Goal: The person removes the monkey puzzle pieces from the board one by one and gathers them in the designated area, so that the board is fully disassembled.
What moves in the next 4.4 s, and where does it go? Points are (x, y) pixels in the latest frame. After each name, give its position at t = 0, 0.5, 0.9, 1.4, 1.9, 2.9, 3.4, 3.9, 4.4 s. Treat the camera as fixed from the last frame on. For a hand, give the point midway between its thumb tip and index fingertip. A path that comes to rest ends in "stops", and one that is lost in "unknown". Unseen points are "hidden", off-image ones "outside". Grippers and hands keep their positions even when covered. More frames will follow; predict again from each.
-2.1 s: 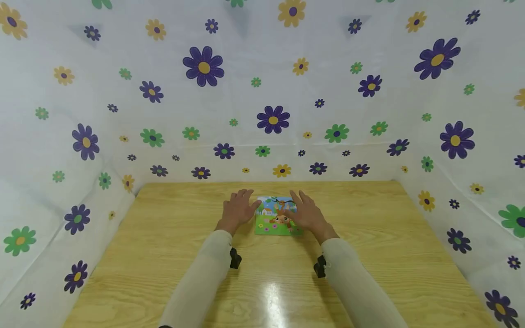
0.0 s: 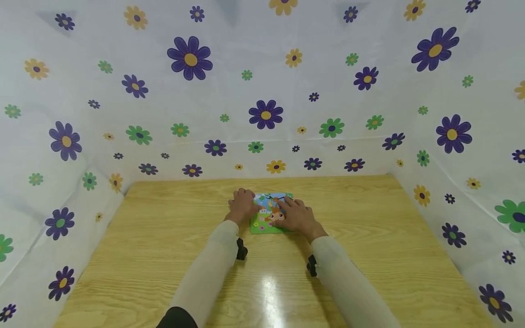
blue sky and treetop corner puzzle piece: (259, 200) (259, 200) (259, 199) (258, 198) (259, 200) (263, 240) (261, 244) stops
left hand: (260, 200) (260, 199) (261, 196) (259, 194) (256, 203) (263, 231) (261, 237) (260, 235) (261, 215)

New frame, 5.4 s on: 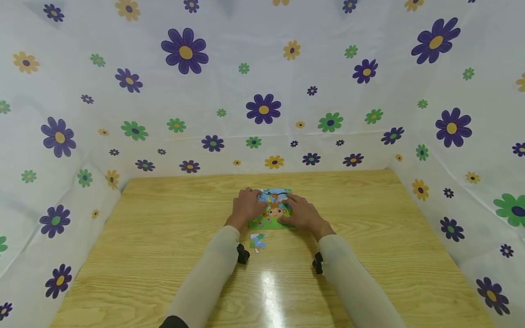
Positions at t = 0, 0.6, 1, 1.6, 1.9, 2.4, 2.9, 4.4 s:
blue puzzle piece with orange figure and branch: (270, 196) (270, 196) (270, 196) (271, 195) (272, 196) (270, 193) (271, 200) (276, 233)
left hand: (265, 197) (268, 197) (268, 197) (268, 196) (269, 193) (268, 192) (270, 199) (275, 231)

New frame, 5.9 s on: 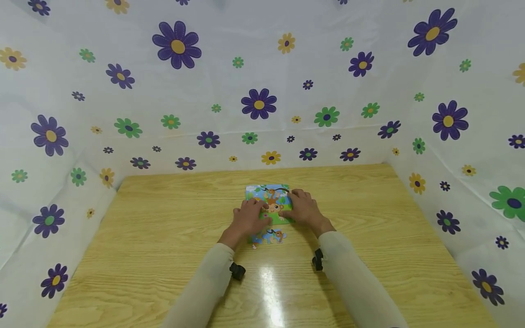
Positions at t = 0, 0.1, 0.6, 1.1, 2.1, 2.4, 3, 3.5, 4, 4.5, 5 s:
corner puzzle piece with dark branch and leaves: (281, 192) (281, 192) (281, 192) (281, 192) (283, 193) (283, 192) (281, 193) (277, 197) (279, 211) (288, 231) (292, 236)
left hand: (272, 212) (272, 207) (274, 198) (279, 194) (278, 195) (277, 193) (274, 189) (274, 197) (277, 211) (287, 228) (292, 233)

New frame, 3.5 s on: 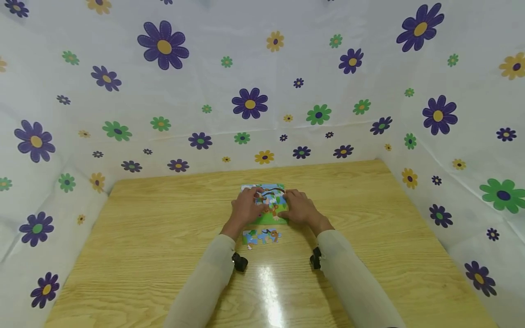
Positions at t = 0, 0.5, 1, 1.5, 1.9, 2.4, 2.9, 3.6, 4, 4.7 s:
corner puzzle piece with dark branch and leaves: (272, 197) (273, 211) (282, 230) (286, 235) stops
left hand: (268, 197) (272, 210) (282, 228) (287, 232) (287, 233) (278, 221) (255, 200) (252, 200) stops

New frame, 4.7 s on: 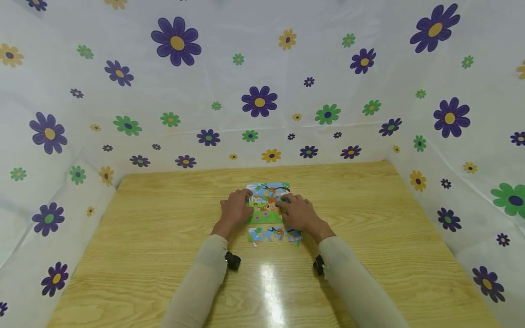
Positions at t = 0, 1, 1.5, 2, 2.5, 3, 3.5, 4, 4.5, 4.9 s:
puzzle piece with white house: (258, 200) (260, 222) (259, 235) (259, 250) (259, 254) stops
left hand: (254, 199) (259, 221) (257, 233) (256, 250) (256, 254) (259, 235) (262, 210) (267, 201) (270, 197) (271, 197)

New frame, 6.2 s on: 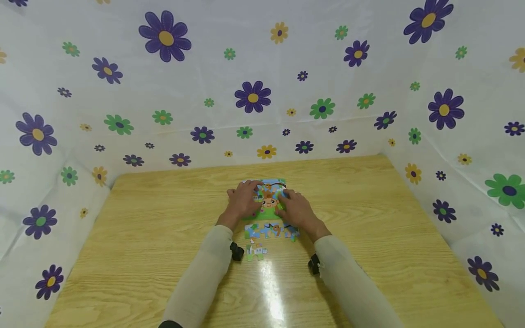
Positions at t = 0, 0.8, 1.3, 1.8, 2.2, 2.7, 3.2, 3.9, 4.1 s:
puzzle piece with orange animal face: (266, 197) (267, 208) (270, 224) (272, 238) (273, 249) stops
left hand: (264, 192) (267, 202) (269, 215) (273, 230) (275, 238) (275, 242) (270, 222) (273, 199) (273, 199)

